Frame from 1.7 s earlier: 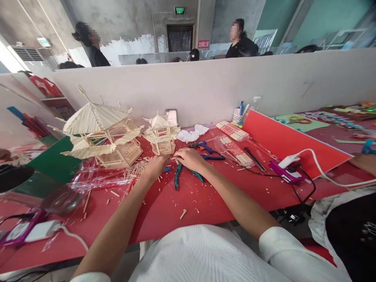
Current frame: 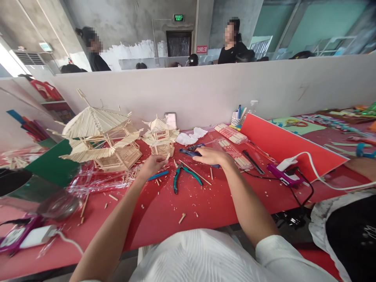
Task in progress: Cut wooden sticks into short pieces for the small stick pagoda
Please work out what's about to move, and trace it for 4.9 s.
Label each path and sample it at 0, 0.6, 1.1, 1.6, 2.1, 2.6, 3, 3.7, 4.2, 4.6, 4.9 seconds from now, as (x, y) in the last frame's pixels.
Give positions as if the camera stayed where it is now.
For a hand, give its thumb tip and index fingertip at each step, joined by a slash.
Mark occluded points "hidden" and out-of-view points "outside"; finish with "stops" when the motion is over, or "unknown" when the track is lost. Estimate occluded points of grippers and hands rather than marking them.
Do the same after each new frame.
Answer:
dark blue cutting pliers: (192, 154) (179, 155) (179, 156) (179, 157) (176, 157) (174, 158) (173, 157) (191, 157) (193, 159) (197, 167) (198, 168)
left hand: (170, 161)/(166, 165) (173, 163)/(170, 165) (173, 163)/(170, 165) (173, 163)/(169, 165) (172, 162)/(167, 164) (171, 164)/(165, 166) (170, 165)/(164, 166) (161, 162)/(160, 163) (163, 168)/(163, 169) stops
right hand: (193, 158)/(196, 158) (183, 157)/(185, 160) (184, 158)/(183, 160) (183, 158)/(185, 161) (179, 157)/(186, 161) (177, 158)/(185, 163) (175, 157)/(186, 162) (188, 156)/(197, 155) (188, 161)/(196, 155) (190, 161)/(196, 154) (190, 160)/(194, 151)

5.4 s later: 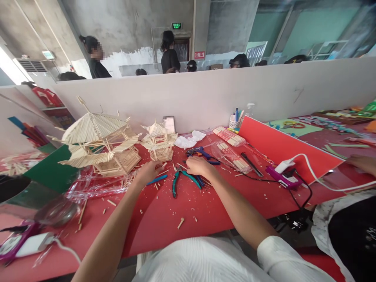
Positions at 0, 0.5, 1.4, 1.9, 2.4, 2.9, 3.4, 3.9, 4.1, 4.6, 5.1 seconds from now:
dark blue cutting pliers: (196, 175) (196, 175) (196, 175) (196, 175) (196, 175) (196, 175) (196, 175) (196, 175) (196, 175) (196, 175) (195, 166)
long wooden stick: (193, 173) (184, 164) (179, 154) (180, 151) (180, 149) (181, 146) (177, 148) (176, 149) (176, 149) (175, 149) (173, 148)
left hand: (163, 168)/(162, 170) (161, 171)/(162, 171) (161, 168)/(161, 168) (162, 170)/(161, 172) (159, 168)/(161, 168) (171, 166)/(169, 168) (177, 166)/(175, 167) (178, 168)/(175, 170) (179, 169)/(176, 171) (176, 169)/(171, 170) (173, 168)/(168, 169)
right hand: (189, 169)/(189, 169) (178, 161)/(179, 161) (179, 160)/(178, 162) (179, 156)/(178, 159) (180, 151)/(180, 156) (178, 155)/(178, 153) (173, 158)/(173, 155) (173, 157)/(172, 156) (173, 158)/(172, 155) (177, 158)/(177, 154) (192, 174)/(199, 162)

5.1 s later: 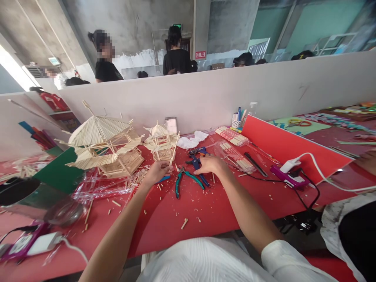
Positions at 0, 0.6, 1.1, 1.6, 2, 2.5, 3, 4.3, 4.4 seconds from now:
dark blue cutting pliers: (197, 167) (190, 159) (182, 159) (182, 160) (180, 162) (181, 164) (184, 165) (174, 163) (173, 162)
long wooden stick: (175, 149) (173, 149) (173, 150) (176, 153) (175, 155) (176, 161) (178, 161) (166, 147) (166, 147)
right hand: (194, 174)/(201, 162) (196, 165)/(194, 161) (188, 163)/(187, 164) (186, 165)/(188, 166) (184, 166)/(188, 169) (185, 166)/(193, 172) (188, 167)/(195, 171) (175, 167)/(183, 164) (174, 166)/(182, 164)

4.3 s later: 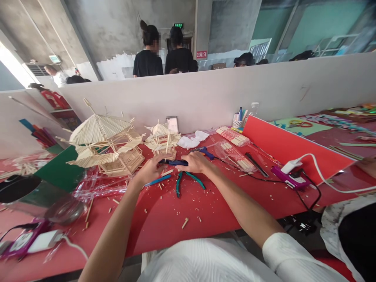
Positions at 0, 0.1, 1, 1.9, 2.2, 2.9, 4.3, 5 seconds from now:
dark blue cutting pliers: (175, 162) (174, 161) (188, 160) (187, 161) (187, 161) (188, 155) (188, 142) (187, 143)
long wooden stick: (167, 146) (167, 146) hidden hidden hidden (174, 164) (179, 161) (180, 160)
left hand: (166, 166)/(172, 156) (166, 165)/(171, 157) (160, 170)/(171, 164) (170, 171)/(170, 172) (170, 172)/(169, 173) (165, 169)/(166, 169) (181, 166)/(179, 167) (183, 169)/(179, 169)
right hand: (176, 167)/(184, 164) (175, 166)/(183, 163) (190, 163)/(197, 165) (189, 164)/(196, 165) (189, 164)/(195, 165) (190, 159)/(195, 159) (182, 154)/(185, 151) (182, 155)/(184, 151)

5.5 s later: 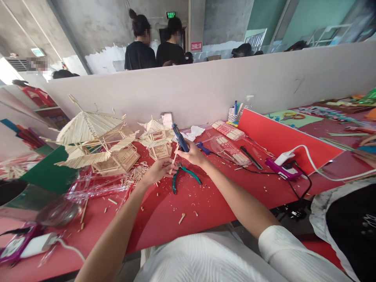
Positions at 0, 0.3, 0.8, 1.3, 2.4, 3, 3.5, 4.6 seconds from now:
dark blue cutting pliers: (181, 139) (181, 139) (184, 153) (180, 156) (176, 160) stops
long wooden stick: (175, 157) (175, 156) (165, 151) (166, 152) (168, 154) stops
left hand: (178, 168)/(175, 167) (178, 167)/(174, 166) (170, 160)/(167, 160) (170, 162)/(167, 163) (172, 162)/(168, 157) stops
right hand: (177, 152)/(179, 148) (176, 150)/(179, 147) (187, 162)/(188, 158) (182, 165)/(184, 162) (179, 167)/(182, 165) (179, 166)/(183, 164) (180, 166)/(183, 164) (182, 165)/(187, 166)

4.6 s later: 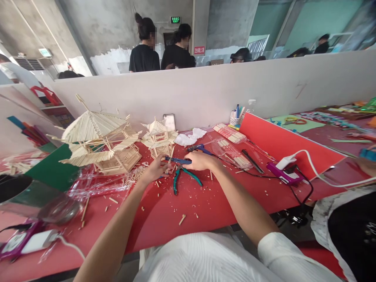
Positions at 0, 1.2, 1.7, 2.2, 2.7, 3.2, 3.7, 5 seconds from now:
dark blue cutting pliers: (179, 161) (176, 161) (172, 159) (171, 160) (171, 158) (184, 152) (174, 151) (181, 160)
left hand: (172, 166)/(169, 158) (171, 165)/(173, 155) (167, 164)/(170, 155) (165, 164)/(168, 155) (166, 163)/(168, 154) (164, 163)/(167, 161) (171, 170)/(178, 171) (161, 166)/(162, 167)
right hand: (184, 166)/(188, 167) (180, 167)/(187, 164) (174, 164)/(183, 162) (173, 163)/(182, 162) (174, 163)/(183, 161) (185, 161)/(188, 158) (174, 159)/(174, 156) (192, 165)/(189, 162)

